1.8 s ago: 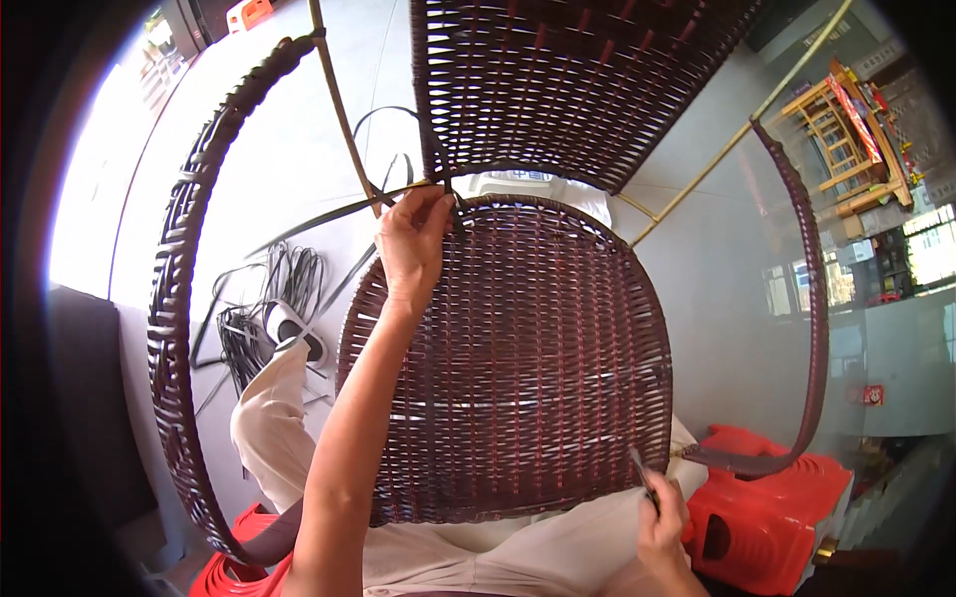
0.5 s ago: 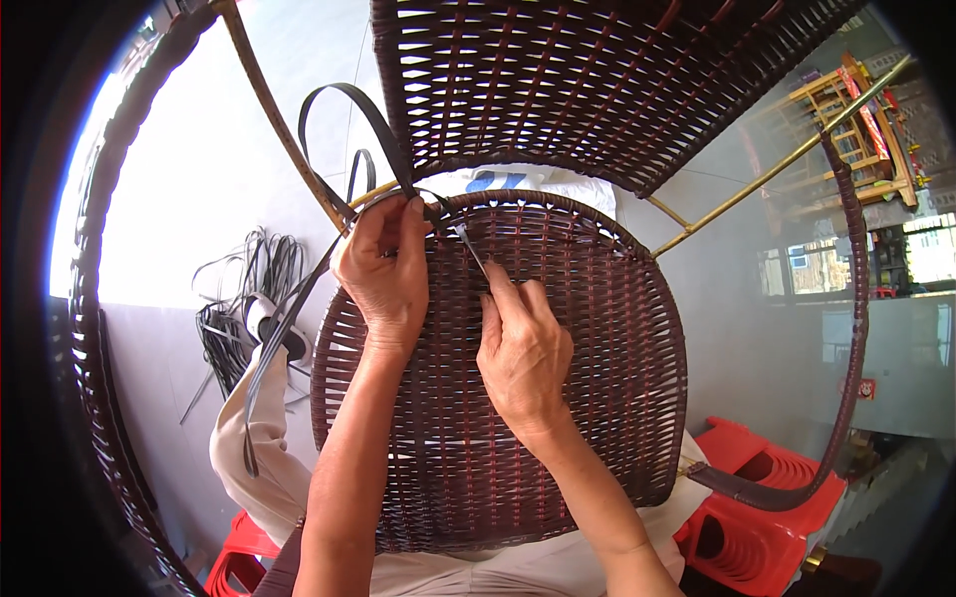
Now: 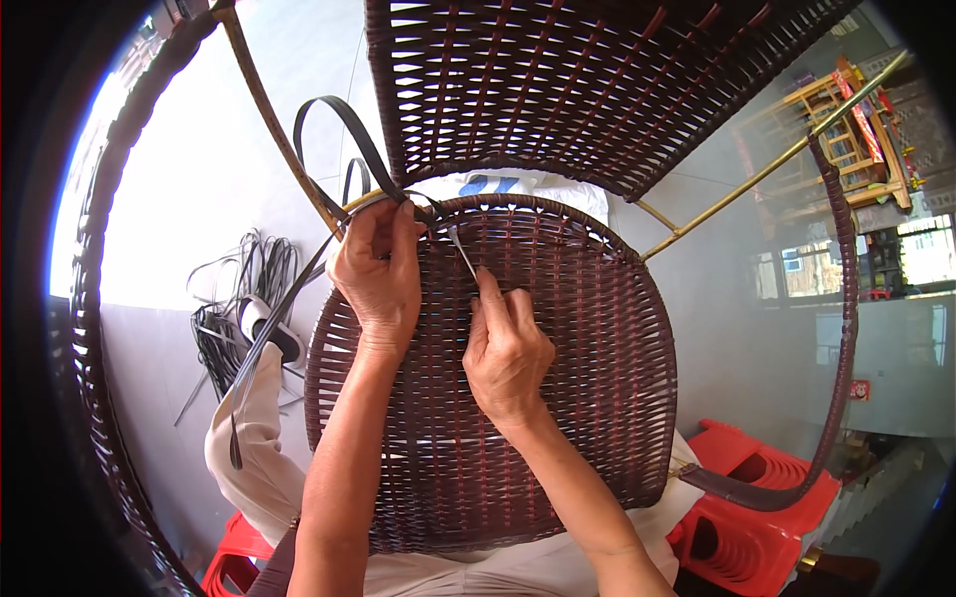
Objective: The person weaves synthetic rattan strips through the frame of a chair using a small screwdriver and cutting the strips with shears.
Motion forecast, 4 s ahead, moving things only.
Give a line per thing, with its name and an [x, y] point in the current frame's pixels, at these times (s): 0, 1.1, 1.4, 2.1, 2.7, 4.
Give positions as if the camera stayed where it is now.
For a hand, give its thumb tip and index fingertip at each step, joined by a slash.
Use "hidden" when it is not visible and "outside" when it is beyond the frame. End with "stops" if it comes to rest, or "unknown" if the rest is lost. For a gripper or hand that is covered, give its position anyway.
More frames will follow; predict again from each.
long dark synthetic rattan strip: [366, 142] [382, 134] [387, 130] [393, 125] [410, 120] [393, 143]
left hand: [407, 210]/[398, 205] [425, 208]/[416, 197] [422, 203]/[416, 196] [427, 201]/[419, 192] [434, 204]/[420, 196] [440, 200]/[421, 197]

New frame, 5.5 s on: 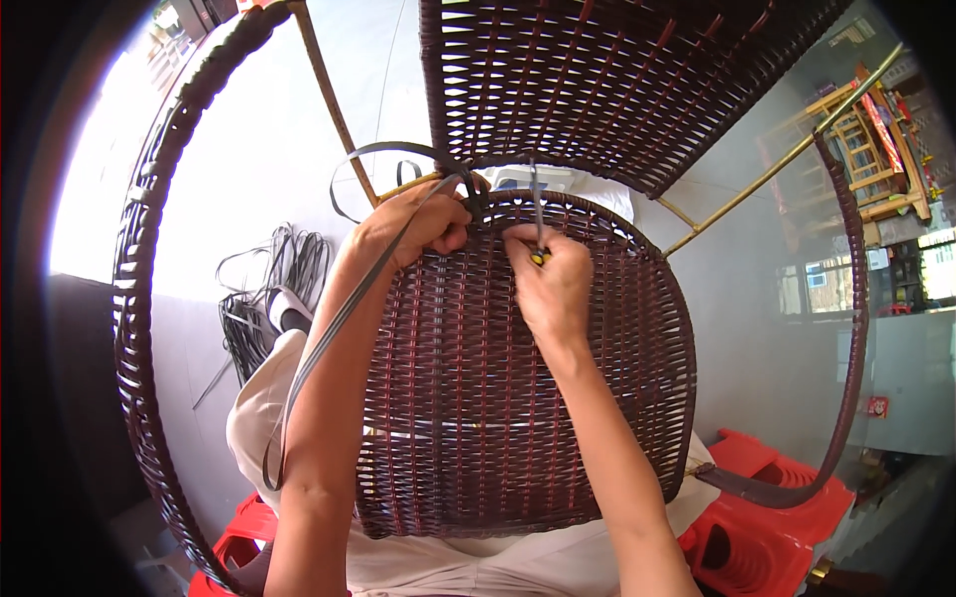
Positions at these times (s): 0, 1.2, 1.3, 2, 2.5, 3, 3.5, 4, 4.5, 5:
small screwdriver with yellow and black handle: [539, 239] [507, 218] [506, 217] [535, 246] [536, 265] [539, 273] [551, 268] [557, 277] [591, 254] [563, 233]
long dark synthetic rattan strip: [426, 151] [435, 154] [441, 153] [458, 184] [460, 194] [444, 185] [449, 182] [494, 242] [520, 232] [499, 223]
left hand: [459, 215]/[465, 220] [456, 217]/[469, 210] [461, 214]/[473, 207] [449, 224]/[457, 210] [479, 230]/[484, 244] [440, 200]/[452, 200] [466, 216]/[472, 212] [515, 307]/[517, 308] [458, 286]/[462, 263] [432, 290]/[444, 276]
right hand: [510, 246]/[509, 246] [481, 225]/[483, 237] [482, 225]/[485, 237] [497, 249]/[503, 258] [496, 253]/[506, 261] [537, 286]/[537, 261] [555, 278]/[557, 255] [522, 277]/[522, 289] [541, 264]/[550, 259] [524, 215]/[525, 213]

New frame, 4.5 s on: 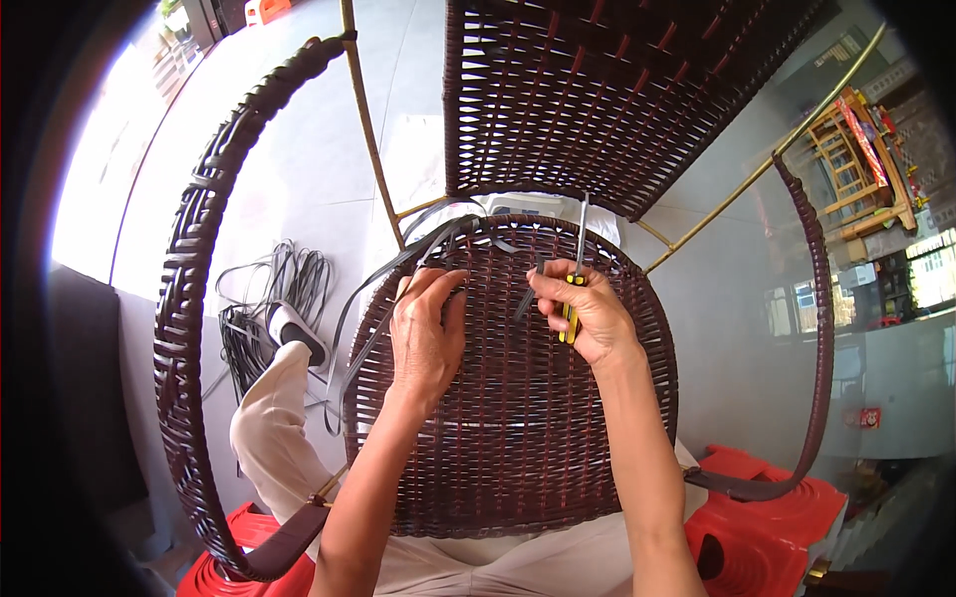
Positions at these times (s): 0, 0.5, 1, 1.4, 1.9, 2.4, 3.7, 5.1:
small screwdriver with yellow and black handle: [578, 270] [553, 252] [546, 242] [541, 237] [537, 228] [522, 219] [533, 250] [531, 272]
long dark synthetic rattan strip: [515, 251] [496, 243] [491, 228] [494, 223] [488, 214] [479, 211] [504, 209] [460, 222]
left hand: [460, 298]/[463, 278] [435, 302]/[447, 289] [427, 302]/[442, 291] [422, 280]/[429, 270] [466, 227]/[459, 220] [469, 225]/[460, 217] [466, 228]/[459, 224] [445, 269]/[446, 253]
right hand: [533, 279]/[542, 275] [519, 236]/[520, 234] [509, 224]/[511, 224] [503, 221]/[506, 223] [493, 216]/[495, 219] [485, 210]/[490, 219] [503, 264]/[499, 261] [496, 269]/[506, 252]

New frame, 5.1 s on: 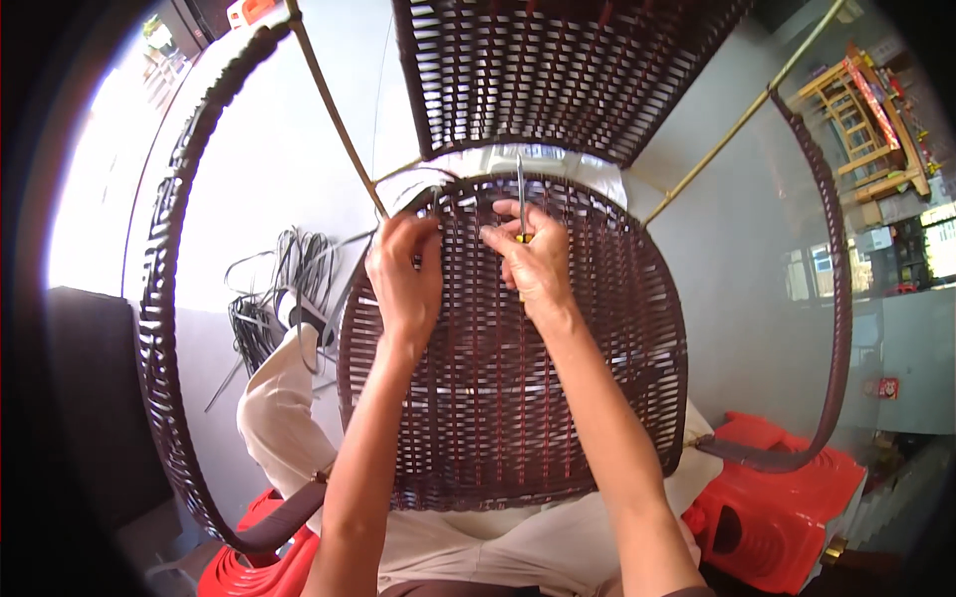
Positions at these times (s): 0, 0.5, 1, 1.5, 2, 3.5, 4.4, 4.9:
small screwdriver with yellow and black handle: [523, 231] [599, 255] [544, 228] [493, 358] [534, 263] hidden [522, 517] [517, 312]
long dark synthetic rattan strip: [445, 187] [493, 203] [494, 212] [477, 245] [483, 234] [457, 440] [437, 386] [487, 375]
left hand: [434, 234]/[434, 218] [443, 267]/[448, 252] [445, 263]/[447, 252] [487, 269]/[485, 275] [504, 369]/[502, 378] [416, 500]/[433, 470] [435, 411]/[459, 405] [495, 532]/[503, 512]
right hand: [486, 231]/[496, 213] [560, 243]/[565, 237] [529, 237]/[535, 243] [487, 356]/[498, 364] [499, 244]/[494, 249] outside/[458, 593] [504, 526]/[499, 507] [463, 301]/[471, 301]

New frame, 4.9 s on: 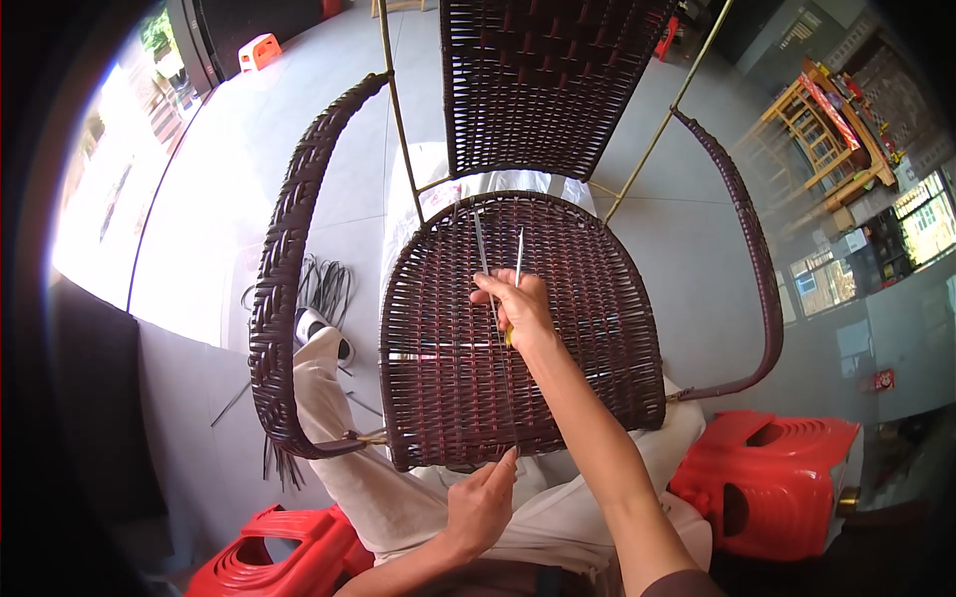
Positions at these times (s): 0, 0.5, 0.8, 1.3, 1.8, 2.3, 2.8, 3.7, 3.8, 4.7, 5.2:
small screwdriver with yellow and black handle: [517, 287] [528, 290] [553, 423] [609, 430] [586, 430] [672, 357] [731, 173] [586, 446] [563, 432] [584, 460] [588, 480]
long dark synthetic rattan strip: [497, 328] [498, 336] [499, 350] [552, 366] [542, 371] [629, 312] [654, 231] [489, 278] [532, 288] [514, 299] [554, 310]
left hand: [508, 474]/[515, 450] [495, 427]/[493, 405] [492, 361]/[510, 361] [537, 480]/[559, 470] [538, 465]/[542, 458] [524, 483]/[513, 481] [453, 517]/[448, 513] [496, 379]/[487, 393] [503, 381]/[494, 394] [515, 230]/[505, 252] [545, 80]/[538, 93]
right hand: [478, 276]/[482, 282] [495, 288]/[490, 288] [513, 428]/[507, 431] [564, 440]/[559, 437] [545, 438]/[540, 431] [634, 357]/[632, 343] [705, 139]/[704, 137] [542, 433]/[547, 416] [517, 424]/[524, 402] [547, 458]/[541, 455] [555, 482]/[553, 481]

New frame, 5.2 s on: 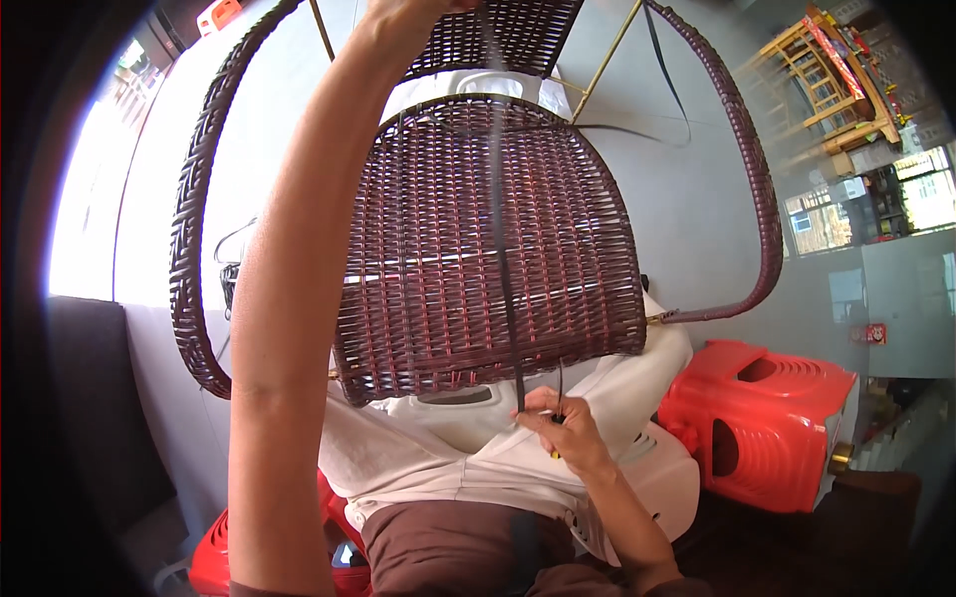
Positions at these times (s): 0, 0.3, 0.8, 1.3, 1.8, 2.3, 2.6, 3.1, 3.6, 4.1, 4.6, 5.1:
small screwdriver with yellow and black handle: [559, 412] [593, 341] [602, 262] [564, 268] [510, 252] stops
long dark synthetic rattan strip: [497, 209] [576, 242] [574, 204] [523, 151] [537, 124] [525, 124] [524, 115] [546, 154] [517, 163] [508, 169] stops
left hand: outside [486, 211]/[470, 191] [512, 372]/[515, 374] [434, 259]/[441, 269] [442, 213]/[449, 219] [459, 241]/[458, 239] [449, 192]/[420, 154] [522, 183]/[515, 151] [474, 186]/[442, 151] [489, 200]/[465, 156] [442, 183]/[435, 148] [390, 103]/[410, 116]
right hand: [520, 415]/[518, 413] [548, 332]/[541, 331] [551, 243]/[547, 242] [563, 276]/[553, 254] [500, 280]/[492, 263] [470, 218]/[470, 217] [545, 90]/[548, 94] [445, 102]/[444, 102] [433, 125]/[433, 127] [435, 106]/[438, 108] stops

